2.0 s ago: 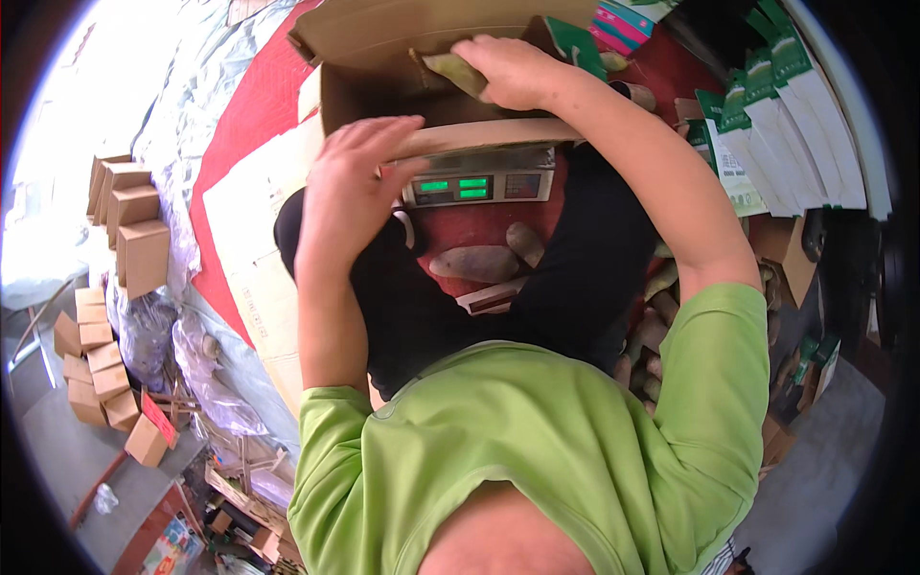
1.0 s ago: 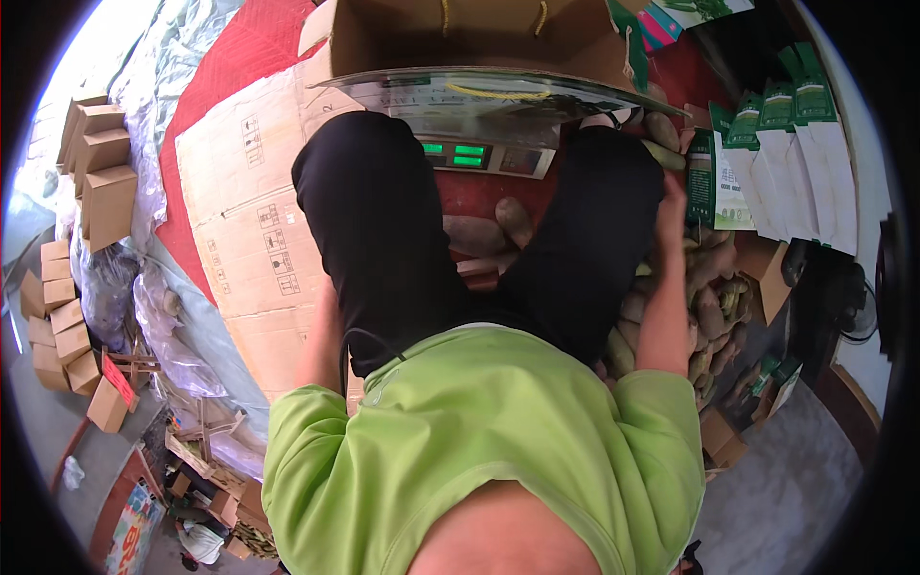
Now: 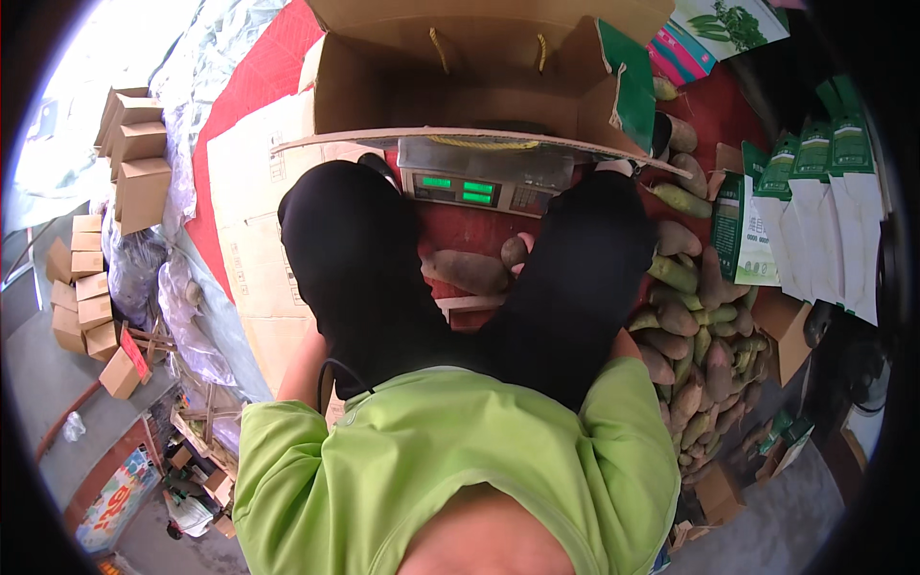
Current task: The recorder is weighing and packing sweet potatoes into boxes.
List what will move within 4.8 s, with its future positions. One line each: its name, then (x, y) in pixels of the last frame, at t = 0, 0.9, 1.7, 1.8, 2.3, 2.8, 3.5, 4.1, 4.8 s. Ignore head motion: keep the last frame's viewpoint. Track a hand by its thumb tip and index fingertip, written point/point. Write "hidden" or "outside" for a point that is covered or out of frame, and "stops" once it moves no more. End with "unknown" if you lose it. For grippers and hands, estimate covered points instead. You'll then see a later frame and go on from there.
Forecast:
open cardboard box with yellow handles: (474, 86) (474, 86) (482, 84) (483, 85) (484, 89) (470, 87) (489, 91) (501, 85) (474, 90)
stubby brown sweet potato: (515, 252) (699, 252) (452, 86) (445, 93) hidden hidden (394, 94) stops
large purple-brown sweet potato: hidden hidden hidden hidden hidden hidden hidden (628, 250) (526, 31)
left hand: (314, 249)/(319, 239) (298, 151)/(281, 102) (383, 164)/(401, 147) (383, 161)/(403, 146) (368, 148)/(394, 132) (367, 136)/(382, 122) (356, 146)/(375, 129) (368, 151)/(389, 133) (372, 164)/(395, 148)
right hand: (595, 263)/(605, 246) (690, 255)/(730, 238) (471, 108)/(439, 51) (465, 116)/(436, 69) (672, 91)/(674, 41) (621, 288)/(626, 278) (558, 258)/(590, 252) (593, 268)/(626, 257) (548, 117)/outside

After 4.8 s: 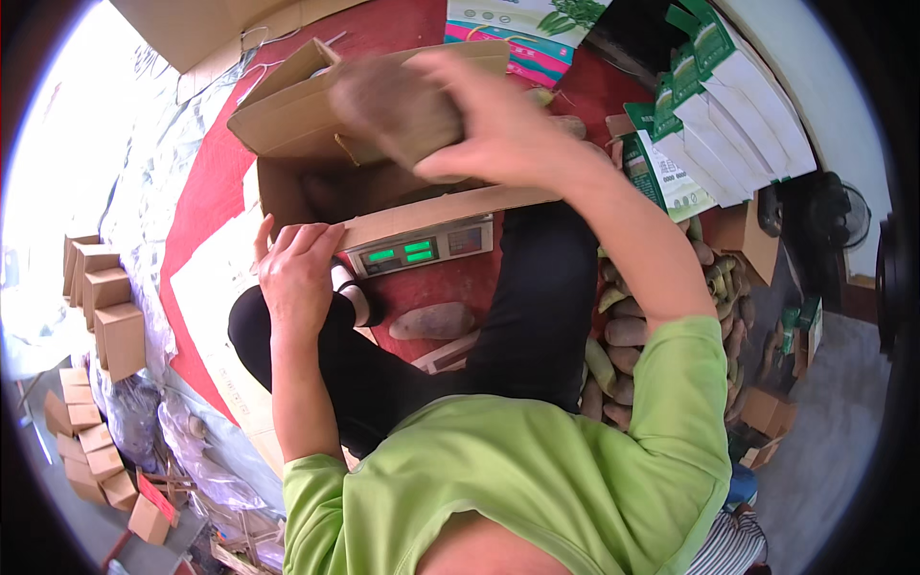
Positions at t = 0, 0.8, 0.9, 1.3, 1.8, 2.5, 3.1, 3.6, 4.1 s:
open cardboard box with yellow handles: (381, 165) (403, 152) (404, 152) (409, 152) (409, 152) (409, 152) (392, 155) stops
large purple-brown sweet potato: (395, 111) (440, 177) stops
long green sweet potato: (599, 364) (599, 364) (599, 364) (599, 364) (573, 364) (581, 315) (587, 254) (544, 116) hidden
left hand: (325, 246)/(338, 228) (327, 237)/(335, 225) (332, 235)/(334, 224) (296, 226)/(292, 218) (286, 215)/(288, 209) (302, 215)/(300, 210) (329, 222)/(323, 220) (333, 220)/(327, 219) (321, 216)/(320, 214)
right hand: (432, 163)/(415, 72) (479, 116)/(464, 86) (558, 116)/(552, 90) (582, 273)/(583, 267) (555, 340)/(579, 324) (534, 342)/(548, 327) (578, 260)/(596, 240) (567, 115)/(610, 56) (602, 174)/(604, 161)

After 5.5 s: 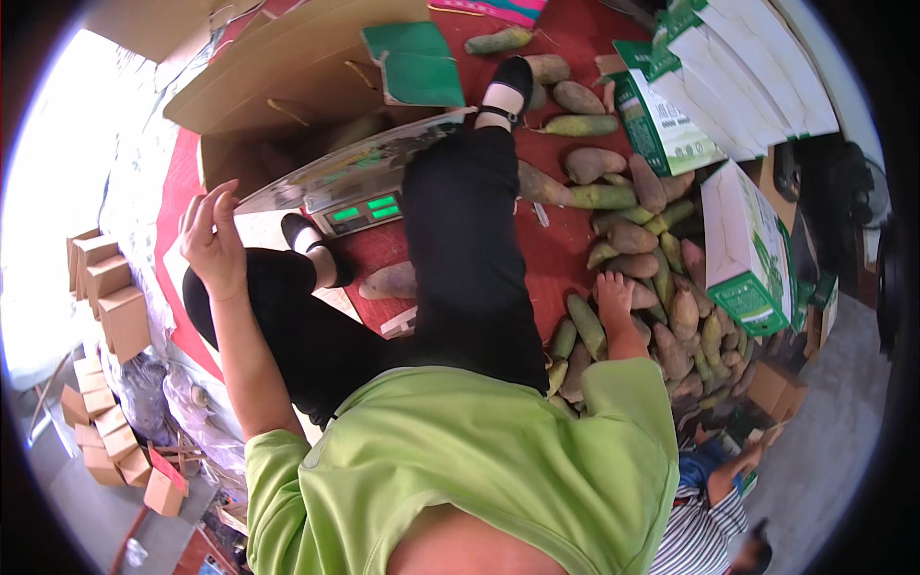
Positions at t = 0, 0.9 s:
plump purple sweet potato: (635, 295) (535, 14)
left hand: (227, 186)/(231, 183) (286, 203)/(267, 215)
right hand: (605, 291)/(603, 280) (592, 63)/outside

